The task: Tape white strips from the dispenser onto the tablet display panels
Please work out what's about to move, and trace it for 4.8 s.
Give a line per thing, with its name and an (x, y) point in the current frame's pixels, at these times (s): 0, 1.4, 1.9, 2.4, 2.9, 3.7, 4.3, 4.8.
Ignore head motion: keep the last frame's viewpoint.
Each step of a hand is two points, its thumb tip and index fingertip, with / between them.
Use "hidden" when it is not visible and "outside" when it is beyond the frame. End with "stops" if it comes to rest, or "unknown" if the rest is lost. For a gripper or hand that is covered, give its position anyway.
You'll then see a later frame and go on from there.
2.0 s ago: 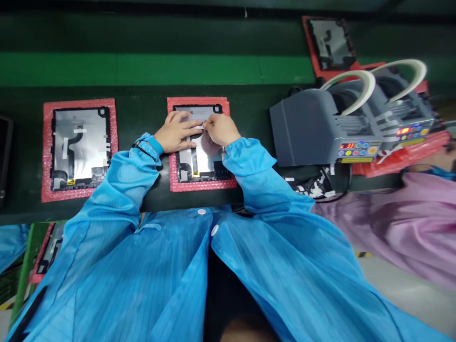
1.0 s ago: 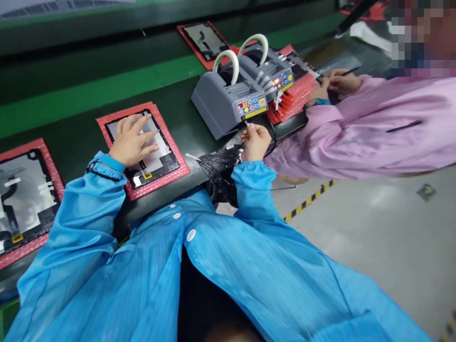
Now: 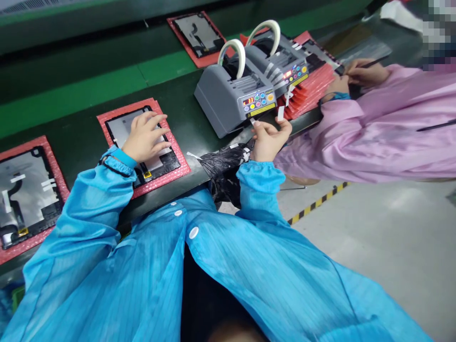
tablet display panel on red bubble wrap: (199, 34) (199, 34) (199, 34) (199, 34) (199, 34) (199, 34) (199, 34) (113, 54)
white tape strip: (281, 112) (169, 118) (168, 119) (172, 119) (161, 134) (163, 137) (158, 136) (158, 136)
white tape strip: (253, 121) (167, 139) stops
left hand: (173, 143)/(172, 133) (162, 138)/(159, 143) (162, 140)/(159, 143) (157, 138)/(153, 137) (158, 132)/(156, 137) (158, 135)/(157, 140) (140, 125)/(135, 128) (97, 115)/(99, 117)
right hand: (261, 117)/(273, 118) (167, 135)/(175, 123) (167, 134)/(174, 123) (167, 132)/(176, 125) (162, 126)/(172, 133) (166, 135)/(169, 138) (169, 89)/(166, 90) (131, 59)/(135, 55)

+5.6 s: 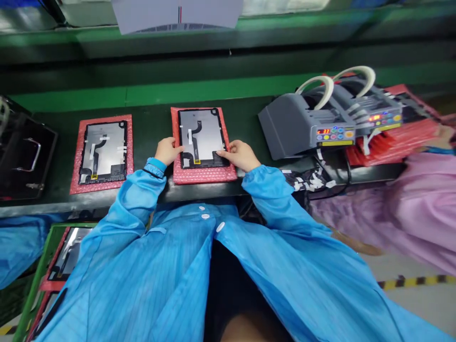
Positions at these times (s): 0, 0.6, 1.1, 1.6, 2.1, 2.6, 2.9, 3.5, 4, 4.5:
white tape strip: hidden (327, 151) (210, 122) (202, 124) (203, 124) (203, 124) (203, 124) (203, 124) (203, 124) hidden
white tape strip: hidden hidden hidden hidden hidden (325, 152) (341, 157) (363, 152) (276, 119) (253, 114)
white tape strip: hidden hidden hidden hidden hidden hidden hidden (325, 152) (252, 141) (235, 135)
right hand: (214, 153)/(228, 151) (328, 152)/(321, 159) (212, 123)/(218, 130) (205, 124)/(205, 129) (211, 122)/(219, 127) (340, 148)/(323, 164) (354, 158)/(335, 168) (337, 152)/(349, 161) (255, 138)/(277, 132) (234, 130)/(250, 124)

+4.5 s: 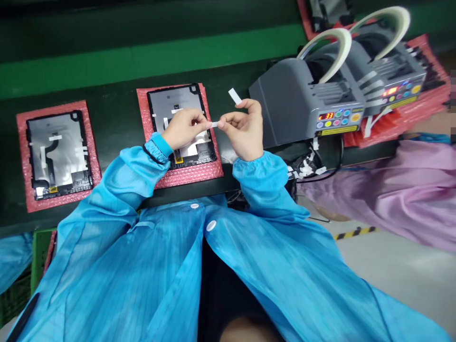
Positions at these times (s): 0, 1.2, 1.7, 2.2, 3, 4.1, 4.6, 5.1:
tablet display panel on red bubble wrap: (329, 11) (329, 11) (329, 11) (329, 11) (329, 11) hidden hidden (179, 117)
white tape strip: (234, 96) (217, 106) (207, 117) (202, 118) (204, 121) (202, 122) (202, 122) hidden
white tape strip: (214, 124) (207, 125) (205, 127) (205, 127) (205, 127) (205, 127) (205, 127) hidden
left hand: (212, 124)/(203, 129) (199, 124)/(195, 123) (199, 112)/(197, 118) (198, 114)/(195, 120) (198, 117)/(195, 120) (131, 87)/(132, 94) (130, 85)/(129, 90) unknown
right hand: (212, 120)/(233, 108) (204, 122)/(215, 112) (207, 109)/(211, 120) (207, 117)/(208, 121) (206, 121)/(208, 124) unknown

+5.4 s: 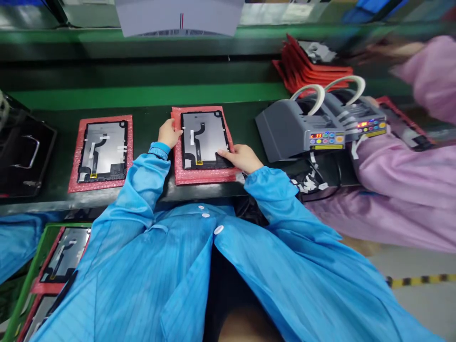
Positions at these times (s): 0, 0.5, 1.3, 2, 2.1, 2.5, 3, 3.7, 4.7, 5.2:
white tape strip: hidden (324, 163) (207, 125) (204, 127) stops
white tape strip: hidden hidden hidden hidden hidden hidden (326, 159) (357, 154) (249, 114) (238, 124)
white tape strip: hidden hidden hidden hidden hidden hidden hidden (318, 154) (233, 132) (227, 141)
right hand: (216, 152)/(228, 158) (328, 155)/(308, 169) (207, 125)/(212, 130) (205, 129)/(206, 132) (205, 128)/(209, 129) (305, 156)/(291, 170) (335, 160)/(323, 170) (322, 155)/(347, 165) (234, 129)/(251, 122) (227, 138)/(240, 130)

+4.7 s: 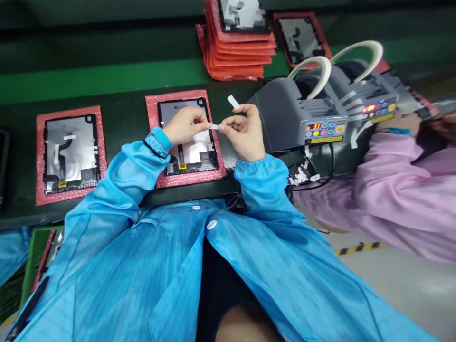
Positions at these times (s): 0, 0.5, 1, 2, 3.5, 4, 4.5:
white tape strip: (233, 102) (223, 113) (222, 114) (213, 126) (210, 134) stops
white tape strip: (214, 126) (211, 134) stops
left hand: (210, 125)/(203, 129) (207, 131)/(201, 135) (207, 133)/(201, 137) (205, 123)/(202, 126) (195, 124)/(192, 121) (145, 97)/(143, 100) (145, 88)/(146, 93)
right hand: (216, 121)/(236, 111) (212, 129)/(226, 119) (211, 131)/(225, 121) (215, 122)/(217, 131) (221, 126)/(211, 124) unknown

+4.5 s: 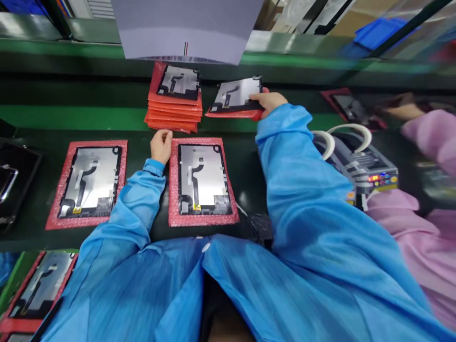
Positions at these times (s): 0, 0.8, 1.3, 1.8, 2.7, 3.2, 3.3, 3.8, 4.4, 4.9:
white tape strip: hidden hidden (327, 216) (210, 157) (203, 157) hidden hidden hidden hidden hidden
white tape strip: hidden hidden hidden hidden hidden (322, 206) (324, 204) (354, 211) (299, 185) (256, 163)
white tape strip: hidden hidden hidden hidden hidden hidden hidden (324, 204) (267, 195) (234, 177)
left hand: (171, 130)/(171, 134) (177, 173)/(173, 168) (192, 162)/(192, 162) (198, 172)/(201, 163) (198, 171)/(201, 160) (216, 163)/(220, 151) (220, 167)/(223, 154) (218, 169)/(223, 160) (257, 190)/(247, 181) (231, 175)/(223, 178)

